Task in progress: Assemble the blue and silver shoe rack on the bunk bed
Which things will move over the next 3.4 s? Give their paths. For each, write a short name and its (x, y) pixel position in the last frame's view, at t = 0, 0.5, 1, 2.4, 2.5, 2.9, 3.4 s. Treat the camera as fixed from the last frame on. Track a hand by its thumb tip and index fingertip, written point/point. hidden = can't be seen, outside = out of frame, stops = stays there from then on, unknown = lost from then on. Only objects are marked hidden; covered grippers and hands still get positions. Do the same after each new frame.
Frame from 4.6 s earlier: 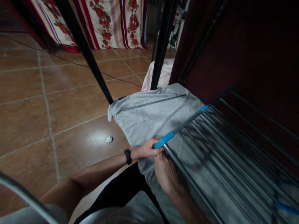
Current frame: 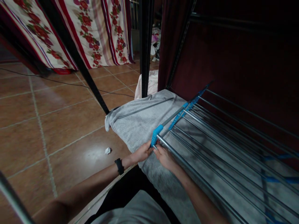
blue and silver shoe rack: (217, 148) (217, 145) (219, 140) (218, 141) (217, 141) (216, 141) (213, 140)
right hand: (154, 149)/(151, 149) (156, 151)/(157, 150) (211, 216)/(210, 202) outside outside outside outside

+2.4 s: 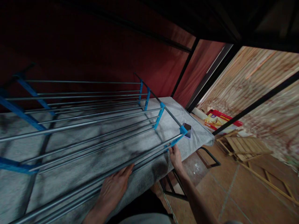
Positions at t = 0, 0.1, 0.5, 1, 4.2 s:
blue and silver shoe rack: (100, 128) (100, 128) (102, 128) (102, 128) (104, 133)
left hand: (125, 174)/(134, 165) (125, 173)/(134, 165) (129, 187)/(141, 177) (130, 177)/(135, 169) outside
right hand: (169, 148)/(169, 147) (169, 149)/(168, 147) (169, 153)/(168, 149) (166, 154)/(166, 147) (131, 168)/(126, 165)

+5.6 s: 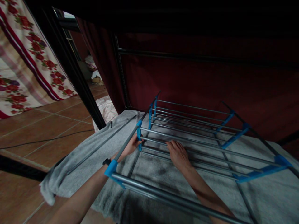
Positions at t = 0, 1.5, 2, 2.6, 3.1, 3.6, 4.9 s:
blue and silver shoe rack: (189, 146) (189, 148) (187, 139) (183, 144) (189, 146) stops
left hand: (142, 141)/(142, 140) (141, 138)/(141, 133) unknown
right hand: (169, 148)/(166, 144) (173, 148)/(166, 141) (171, 137)/(171, 137) (169, 158)/(165, 150) (168, 156)/(166, 155) (168, 155)/(166, 154) (168, 153)/(165, 153)

